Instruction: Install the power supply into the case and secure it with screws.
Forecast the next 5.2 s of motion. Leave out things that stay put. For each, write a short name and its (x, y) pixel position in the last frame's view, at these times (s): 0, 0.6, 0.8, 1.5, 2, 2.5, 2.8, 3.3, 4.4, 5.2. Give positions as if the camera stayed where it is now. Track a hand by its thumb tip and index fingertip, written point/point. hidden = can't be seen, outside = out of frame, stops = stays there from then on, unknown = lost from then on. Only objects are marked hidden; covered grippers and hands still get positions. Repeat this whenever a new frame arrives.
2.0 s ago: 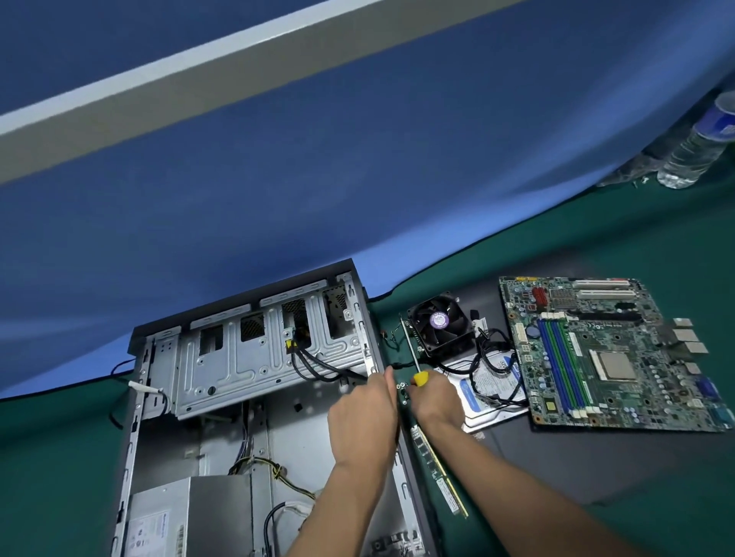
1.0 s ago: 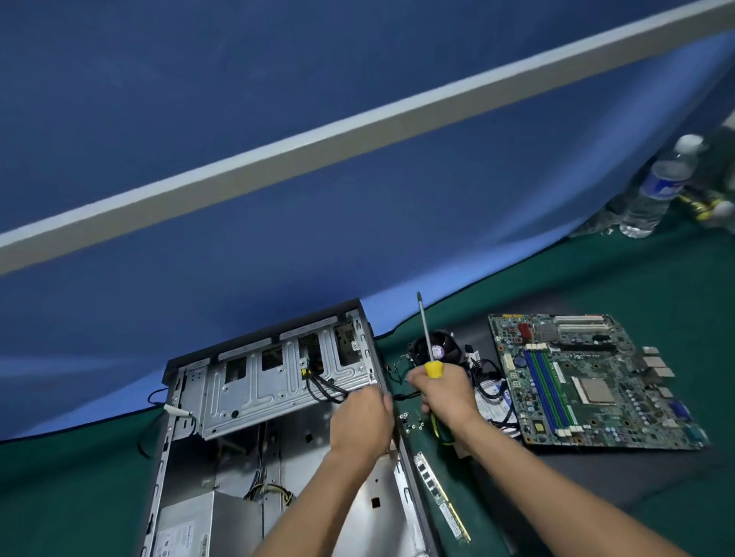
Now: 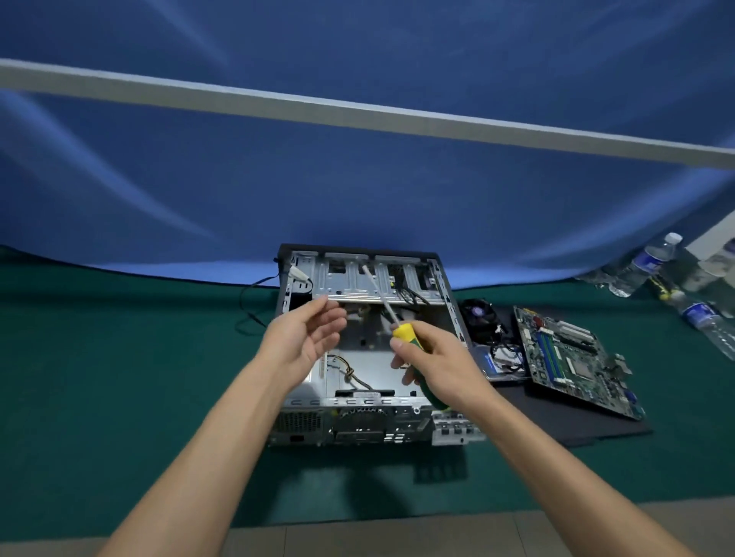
yellow and green screwdriver: (404, 333) (417, 426) (434, 450) (385, 486) (356, 503) (344, 498) (339, 495) (311, 501) (318, 501) (325, 499)
small metal screw: hidden (336, 369) (347, 387) (322, 416) (326, 424) (325, 419) stops
left hand: (328, 297)/(339, 305) (333, 353)/(349, 362) (349, 373)/(367, 382) (318, 406)/(339, 411) (326, 420)/(343, 421) (322, 415)/(340, 420) (321, 412)/(340, 420) (321, 415)/(338, 423) (328, 429)/(336, 444) (340, 429)/(339, 441)
right hand: (391, 339)/(387, 341) (406, 437)/(397, 401) (421, 461)/(410, 418) (377, 493)/(388, 503) (347, 500)/(358, 517) (336, 497)/(343, 514) (333, 493)/(331, 524) (307, 494)/(288, 509) (322, 481)/(283, 509) (306, 499)/(308, 516)

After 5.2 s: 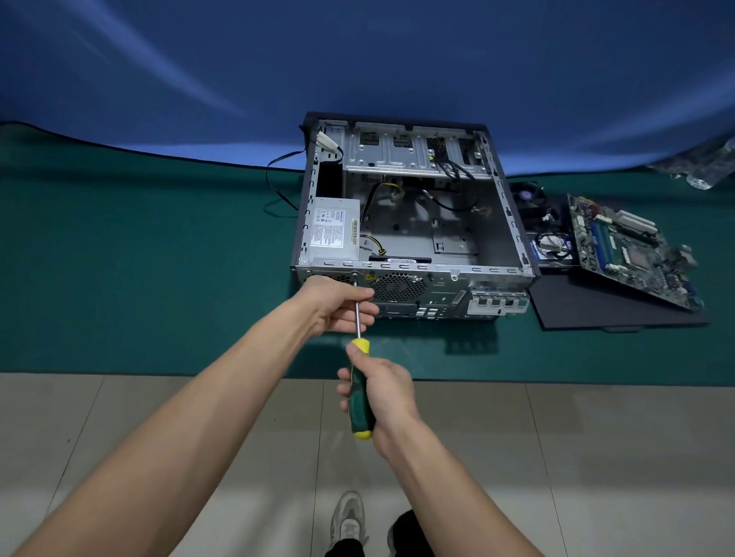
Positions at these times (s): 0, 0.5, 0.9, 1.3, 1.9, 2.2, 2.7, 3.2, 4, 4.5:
yellow and green screwdriver: (359, 347) (353, 347) (354, 348) (349, 342) (347, 339) (344, 338) (351, 341) (438, 307) (645, 156) (579, 197)
left hand: (373, 292)/(372, 303) (369, 287)/(362, 296) (361, 293)/(363, 299) (365, 289)/(364, 304) (361, 287)/(367, 301) (362, 289)/(362, 301) (366, 285)/(366, 296) (377, 263)/(387, 279) (513, 197)/(518, 201) (509, 203)/(518, 204)
right hand: (341, 345)/(343, 361) (332, 348)/(335, 363) (349, 340)/(330, 362) (353, 338)/(330, 355) (344, 334)/(320, 348) (333, 336)/(328, 354) (355, 325)/(323, 356) (399, 299)/(401, 344) (548, 214)/(539, 240) (507, 252)/(517, 261)

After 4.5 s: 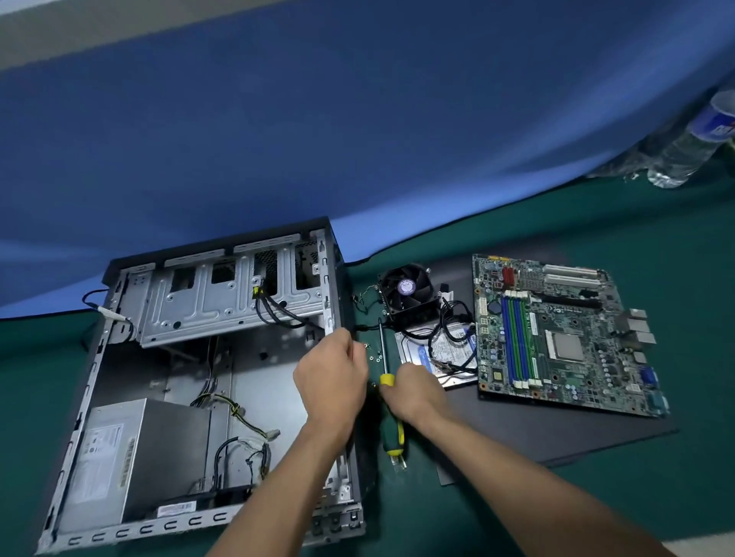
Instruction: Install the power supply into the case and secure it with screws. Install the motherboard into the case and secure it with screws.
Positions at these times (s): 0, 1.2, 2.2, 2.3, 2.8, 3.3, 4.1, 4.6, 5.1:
green motherboard: (560, 336) (566, 336) (580, 307) (577, 290) (496, 274) (339, 308) (241, 408) (253, 427) (228, 437)
left hand: (348, 344)/(343, 363) (426, 332)/(414, 366) (532, 315)/(537, 321) (538, 300)/(541, 310) (453, 213)/(430, 214) (55, 121)/(144, 194) (127, 371)/(113, 408) (126, 406)/(134, 411) (280, 409)/(283, 432)
right hand: (382, 381)/(396, 393) (484, 381)/(465, 399) (553, 344)/(562, 356) (578, 324)/(584, 336) (563, 193)/(591, 189) (397, 154)/(419, 241) (251, 371)/(294, 377) (291, 385)/(334, 369) (364, 387)/(374, 415)

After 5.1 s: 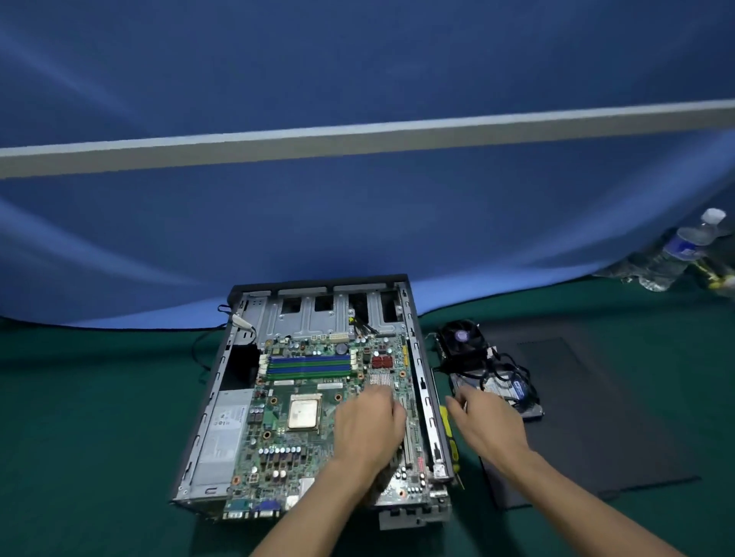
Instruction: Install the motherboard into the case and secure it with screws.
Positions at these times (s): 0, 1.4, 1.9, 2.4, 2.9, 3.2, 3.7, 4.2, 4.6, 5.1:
green RAM stick: hidden hidden hidden (449, 354) (379, 309) (312, 272) (258, 281) (267, 253) (278, 296) (293, 336)
left hand: (389, 395)/(393, 412) (389, 394)/(387, 415) (390, 393)/(389, 415) (392, 384)/(390, 404) (359, 276)/(368, 297) (274, 241)/(272, 276) (220, 249)/(227, 276) (238, 262)/(246, 266) (254, 306)/(261, 310) (260, 332)/(267, 327)
right hand: (450, 389)/(459, 411) (458, 437)/(449, 432) (451, 443)/(452, 451) (453, 356)/(451, 367) (374, 315)/(387, 318) (333, 272)/(329, 281) (283, 282)/(278, 284) (285, 252)/(284, 254) (288, 286)/(290, 299) (307, 332)/(310, 333)

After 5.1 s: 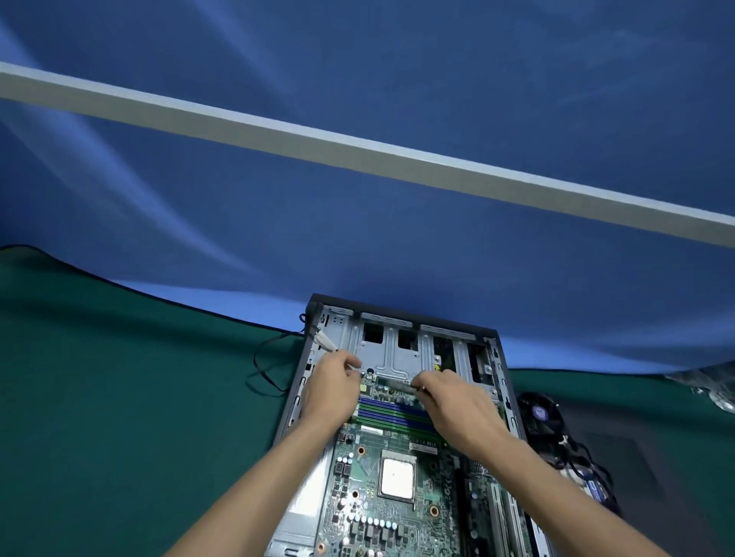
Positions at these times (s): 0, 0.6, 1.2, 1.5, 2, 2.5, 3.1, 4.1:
green RAM stick: (397, 382) (391, 396) (389, 395) (390, 396) (390, 396) (387, 398) (406, 400) (427, 404)
left hand: (352, 364)/(360, 360) (353, 373)/(356, 381) (354, 372)/(356, 384) (353, 373)/(356, 383) (357, 370)/(357, 382) (363, 376)/(358, 387) (362, 372)/(358, 372) (441, 398)/(438, 399)
right hand: (415, 383)/(412, 382) (398, 389)/(389, 383) (400, 386)/(390, 383) (401, 389)/(392, 383) (400, 389)/(391, 382) (395, 388)/(386, 384) (453, 383)/(445, 393) (460, 409)/(457, 425)

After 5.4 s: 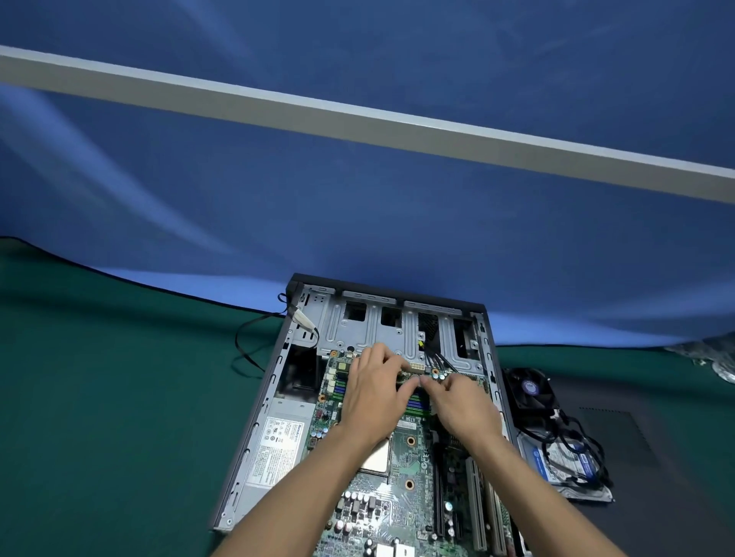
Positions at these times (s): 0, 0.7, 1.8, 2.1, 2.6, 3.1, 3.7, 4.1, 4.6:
green motherboard: (400, 459) (400, 459) (394, 455) (394, 456) (396, 457) (397, 460) (395, 468) (393, 469) (395, 478)
green RAM stick: (404, 379) (406, 380) (380, 379) (379, 381) (388, 382) (390, 386) (387, 392) (376, 387) (376, 387)
left hand: (419, 370)/(409, 364) (397, 362)/(404, 350) (342, 374)/(330, 367) (341, 374)/(332, 367) (343, 371)/(337, 383) (345, 375)/(337, 386) (338, 375)/(336, 386) (341, 376)/(324, 364) (347, 367)/(326, 393)
right hand: (422, 370)/(436, 402) (416, 366)/(443, 375) (339, 366)/(386, 372) (338, 370)/(388, 370) (341, 372)/(387, 368) (342, 374)/(392, 370) (338, 375)/(384, 374) (389, 357)/(408, 361) (471, 414)/(486, 430)

